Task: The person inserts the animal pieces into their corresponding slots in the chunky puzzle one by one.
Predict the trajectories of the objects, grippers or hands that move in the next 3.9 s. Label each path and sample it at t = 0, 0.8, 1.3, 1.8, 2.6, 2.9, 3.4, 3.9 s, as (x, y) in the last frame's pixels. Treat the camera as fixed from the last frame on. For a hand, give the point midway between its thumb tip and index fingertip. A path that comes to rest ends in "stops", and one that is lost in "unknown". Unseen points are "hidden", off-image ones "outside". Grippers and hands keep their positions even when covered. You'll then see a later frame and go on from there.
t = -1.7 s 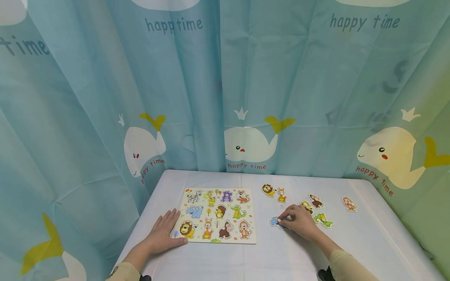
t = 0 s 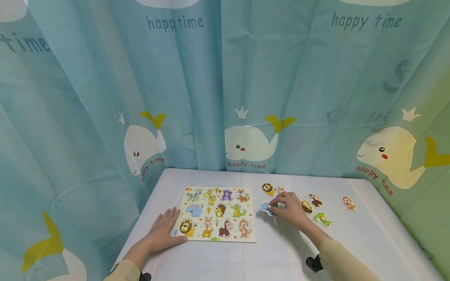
blue elephant puzzle piece: (268, 208) (232, 201) (210, 203) (200, 206) (194, 210) stops
right hand: (269, 209) (229, 201) (210, 203) (201, 206) (196, 210) stops

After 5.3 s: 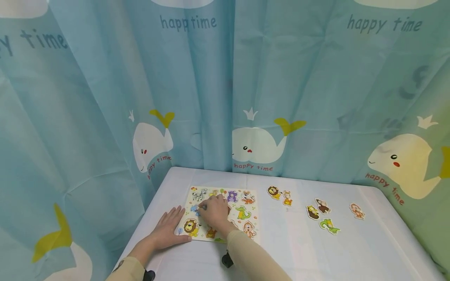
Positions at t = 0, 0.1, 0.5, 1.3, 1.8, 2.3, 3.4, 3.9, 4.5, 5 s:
right hand: (198, 209) (199, 207) (204, 204) (220, 198) (231, 197) (241, 197) (268, 199) (297, 203) (316, 206) (316, 211)

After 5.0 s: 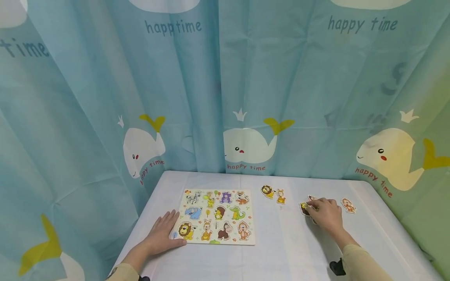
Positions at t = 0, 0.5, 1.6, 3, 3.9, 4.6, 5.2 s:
brown and yellow hedgehog puzzle piece: (305, 208) (306, 209) (305, 208) (299, 211) (297, 210) (295, 211) (295, 213)
right hand: (308, 208) (309, 210) (307, 210) (301, 212) (301, 212) (298, 215) (297, 214)

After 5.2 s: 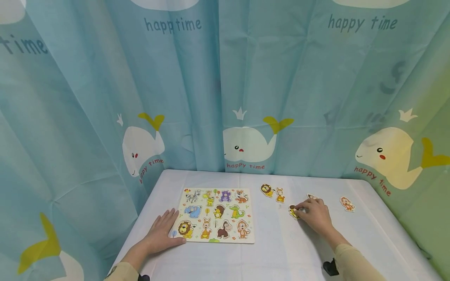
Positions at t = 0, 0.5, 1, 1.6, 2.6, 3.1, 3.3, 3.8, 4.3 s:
brown and yellow hedgehog puzzle piece: (294, 212) (294, 211) (289, 206) (269, 203) (238, 206) (227, 207) (224, 209) (219, 212) (219, 212)
right hand: (296, 213) (296, 213) (291, 207) (270, 203) (238, 205) (227, 207) (224, 208) (220, 211) (219, 211)

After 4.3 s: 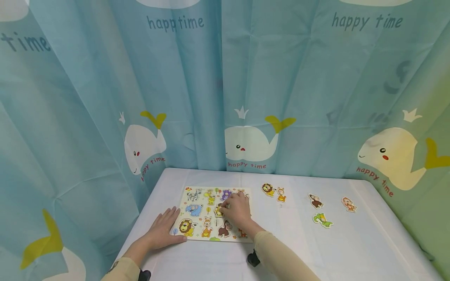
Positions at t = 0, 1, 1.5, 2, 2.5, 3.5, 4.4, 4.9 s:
right hand: (220, 210) (220, 211) (220, 211) (220, 211) (220, 211) (236, 200) (294, 206) (321, 214)

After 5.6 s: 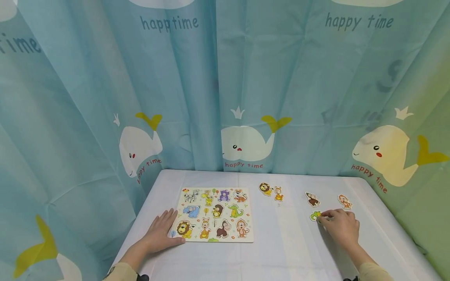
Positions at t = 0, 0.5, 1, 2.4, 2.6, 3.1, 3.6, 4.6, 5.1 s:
green crocodile puzzle piece: (317, 217) (317, 217) (316, 217) (310, 218) (310, 218) (310, 217) (298, 207) (242, 210) (236, 211)
right hand: (322, 220) (321, 222) (321, 220) (315, 219) (315, 218) (315, 218) (302, 209) (244, 209) (237, 210)

